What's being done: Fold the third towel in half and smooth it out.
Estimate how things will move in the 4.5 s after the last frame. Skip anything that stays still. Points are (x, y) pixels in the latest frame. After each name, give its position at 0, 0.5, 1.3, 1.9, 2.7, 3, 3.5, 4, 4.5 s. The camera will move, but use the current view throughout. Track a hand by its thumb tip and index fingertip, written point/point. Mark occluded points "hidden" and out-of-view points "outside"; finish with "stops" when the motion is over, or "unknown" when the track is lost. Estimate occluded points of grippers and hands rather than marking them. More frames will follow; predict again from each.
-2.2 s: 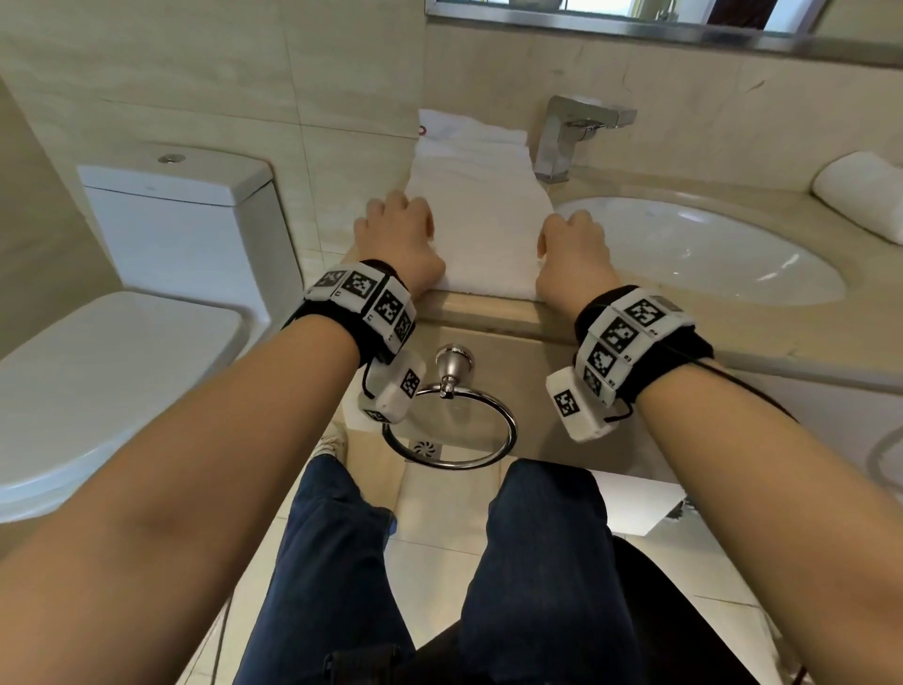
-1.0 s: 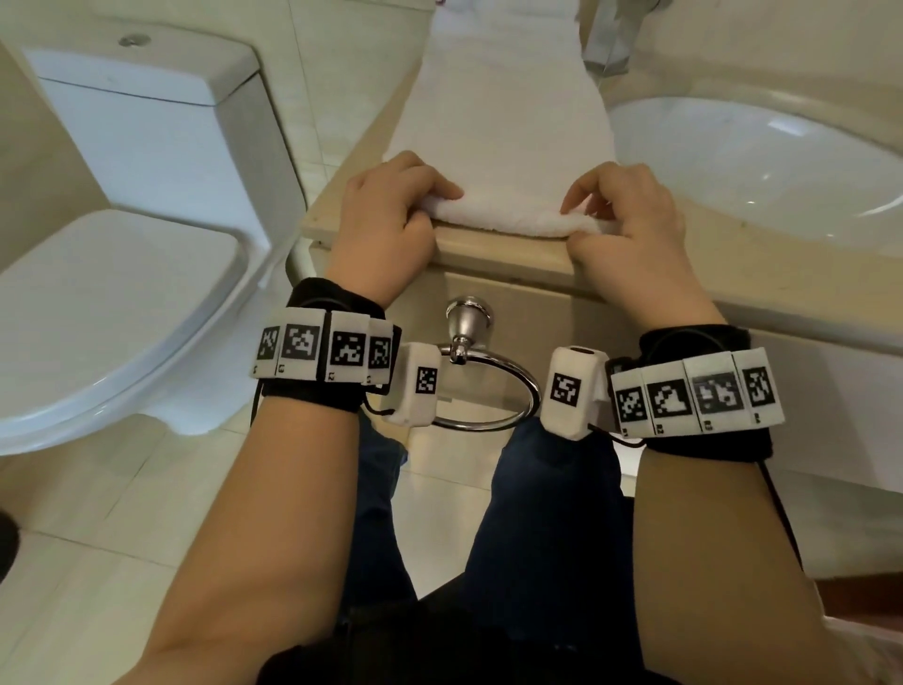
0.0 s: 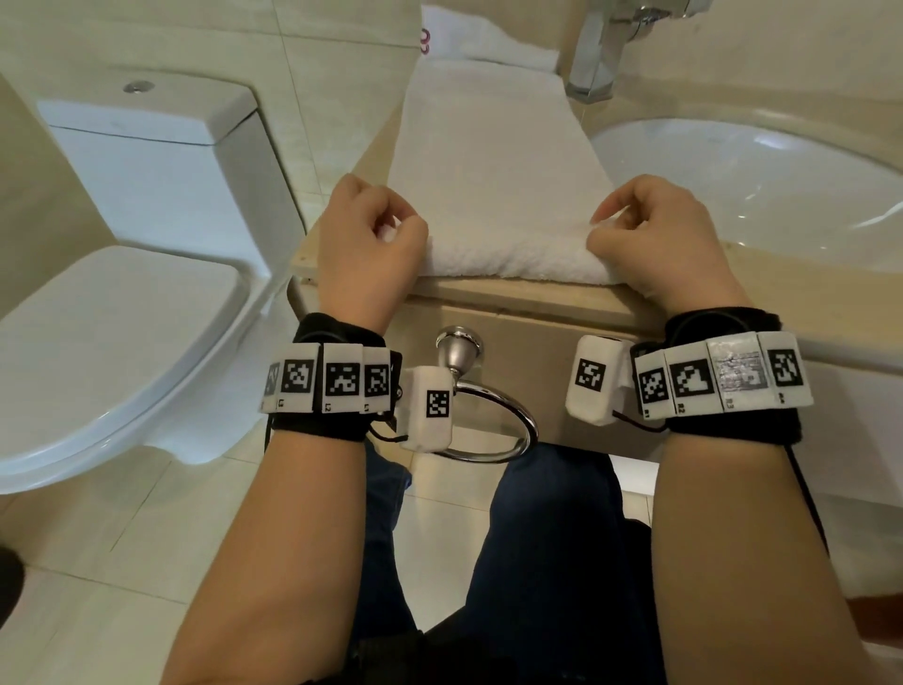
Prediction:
left hand: (410, 226)/(418, 233) (408, 245)/(445, 239) (432, 230)/(451, 222) (420, 208)/(437, 212) (473, 251)/(473, 222) (467, 212)/(472, 211) (460, 199)/(463, 206) (473, 205)/(485, 204) (477, 244)/(474, 207)
right hand: (599, 235)/(590, 220) (575, 210)/(608, 203) (537, 251)/(532, 231) (554, 222)/(560, 223) (533, 262)/(553, 222) (557, 225)/(550, 226) (554, 207)/(559, 219) (551, 193)/(564, 212) (510, 258)/(542, 224)

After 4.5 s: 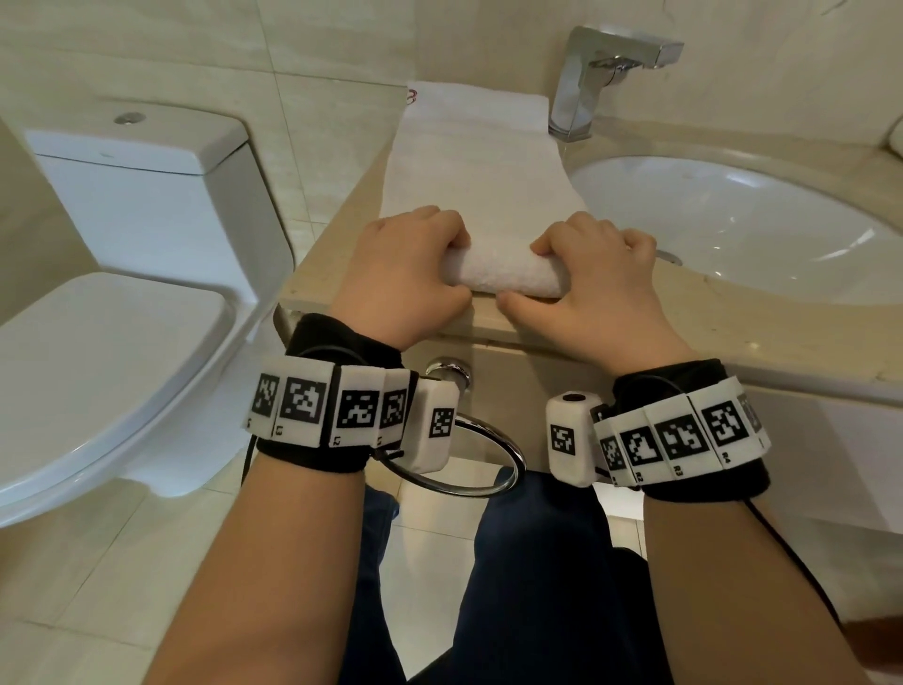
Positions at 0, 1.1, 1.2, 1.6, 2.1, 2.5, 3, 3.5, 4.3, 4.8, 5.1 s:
white towel with red logo: (483, 201) (485, 202) (487, 201) (491, 195) (483, 196) (490, 209) (498, 220) (496, 218) (495, 207) (500, 221) (509, 232)
left hand: (466, 278)/(463, 242) (474, 242)/(489, 226) (475, 243)/(490, 225) (483, 243)/(484, 206) (454, 246)/(472, 202) (473, 249)/(464, 210) (467, 217)/(469, 225) (476, 212)/(471, 209) (468, 261)/(477, 196) (484, 266)/(476, 209) (490, 248)/(476, 206)
right hand: (498, 292)/(529, 259) (507, 223)/(547, 246) (513, 216)/(546, 223) (515, 261)/(530, 237) (533, 247)/(528, 202) (553, 242)/(560, 223) (554, 227)/(547, 243) (536, 215)/(531, 215) (514, 254)/(524, 193) (534, 275)/(536, 212) (536, 255)/(545, 236)

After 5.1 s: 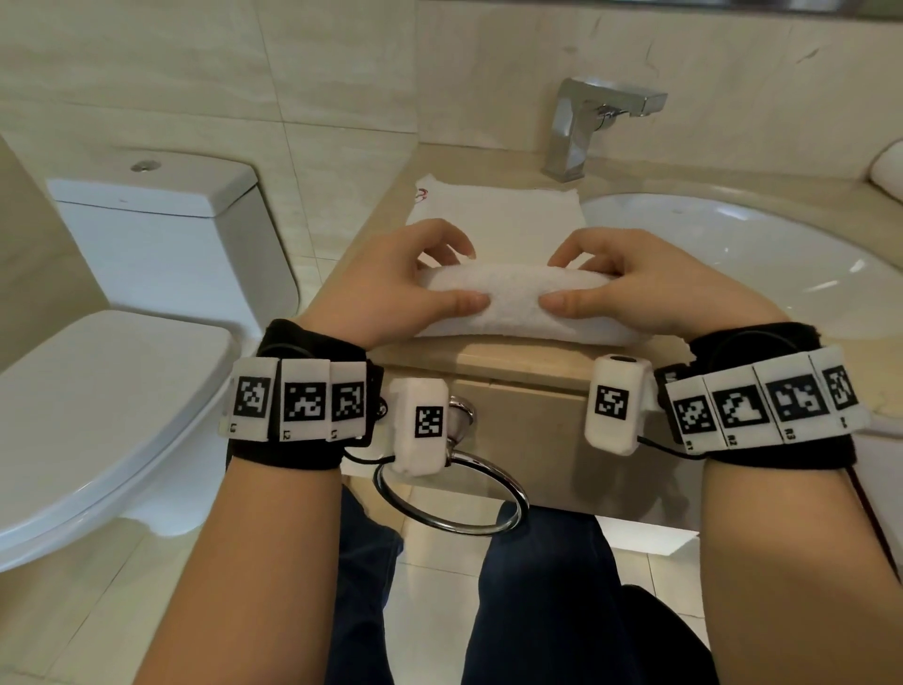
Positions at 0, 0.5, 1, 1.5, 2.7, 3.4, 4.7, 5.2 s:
white towel with red logo: (508, 277) (501, 274) (500, 267) (500, 264) (527, 295) (522, 276) (525, 276) (535, 298)
left hand: (490, 293)/(476, 253) (479, 252)/(454, 266) (480, 251)/(476, 250) (469, 305)/(478, 252) (498, 272)/(511, 273) (502, 255)/(496, 262) (509, 290)/(505, 241) (516, 271)/(512, 274)
right hand: (535, 298)/(543, 279) (537, 261)/(557, 258) (514, 295)/(533, 247) (554, 302)/(522, 242) (577, 273)/(538, 266) (542, 261)/(538, 240) (543, 307)/(538, 247) (552, 304)/(544, 273)

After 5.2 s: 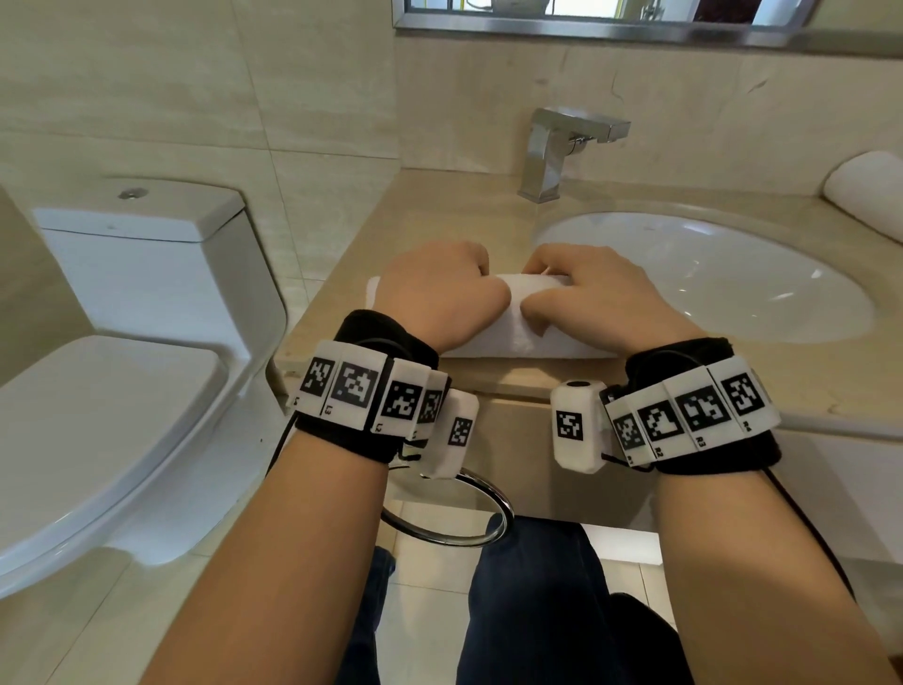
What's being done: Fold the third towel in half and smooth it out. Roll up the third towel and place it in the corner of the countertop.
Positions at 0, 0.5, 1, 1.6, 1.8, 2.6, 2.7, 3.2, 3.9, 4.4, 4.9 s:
white towel with red logo: (511, 314) (504, 316) (501, 304) (495, 287) (496, 285) (497, 306) (498, 305) (498, 307) (510, 306) (510, 285) (571, 233)
left hand: (491, 288)/(489, 291) (488, 279)/(488, 304) (473, 267)/(471, 277) (497, 304)/(471, 245) (465, 315)/(474, 245) (467, 293)/(483, 258) (466, 287)/(483, 254) (459, 254)/(468, 271) (502, 297)/(501, 252) (458, 254)/(455, 256) (573, 210)/(541, 227)
right hand: (526, 318)/(518, 290) (526, 292)/(504, 270) (537, 270)/(513, 244) (513, 289)/(513, 258) (514, 318)/(515, 249) (521, 300)/(527, 303) (520, 295)/(520, 297) (526, 265)/(510, 264) (499, 332)/(514, 265) (509, 333)/(529, 275) (579, 290)/(610, 242)

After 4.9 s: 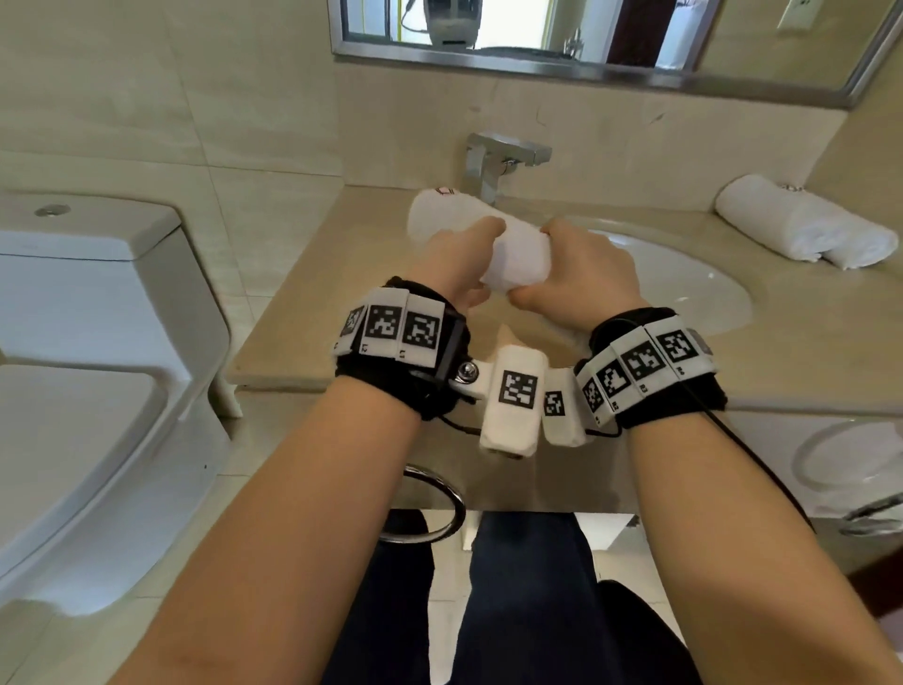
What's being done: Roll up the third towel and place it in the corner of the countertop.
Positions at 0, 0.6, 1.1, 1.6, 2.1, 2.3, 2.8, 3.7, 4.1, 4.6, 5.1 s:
white towel with red logo: (501, 247) (649, 213) (712, 215) (781, 205) (775, 185) (759, 197) (750, 207) (740, 215) (745, 219) (747, 218) (756, 214)
left hand: (500, 228)/(476, 242) (677, 194)/(665, 221) (714, 188)/(679, 205) (762, 178)/(748, 198) (756, 153)/(739, 180) (750, 162)/(726, 197) (762, 179)/(736, 205) (754, 186)/(703, 185) (752, 207)/(733, 198) (754, 207)/(728, 201) (763, 216)/(742, 197)
right hand: (511, 297)/(535, 254) (659, 260)/(686, 235) (735, 280)/(793, 198) (783, 254)/(837, 226) (794, 223)/(827, 195) (777, 235)/(809, 202) (766, 244)/(787, 213) (756, 252)/(774, 225) (756, 227)/(777, 212) (760, 227)/(781, 214) (774, 244)/(796, 231)

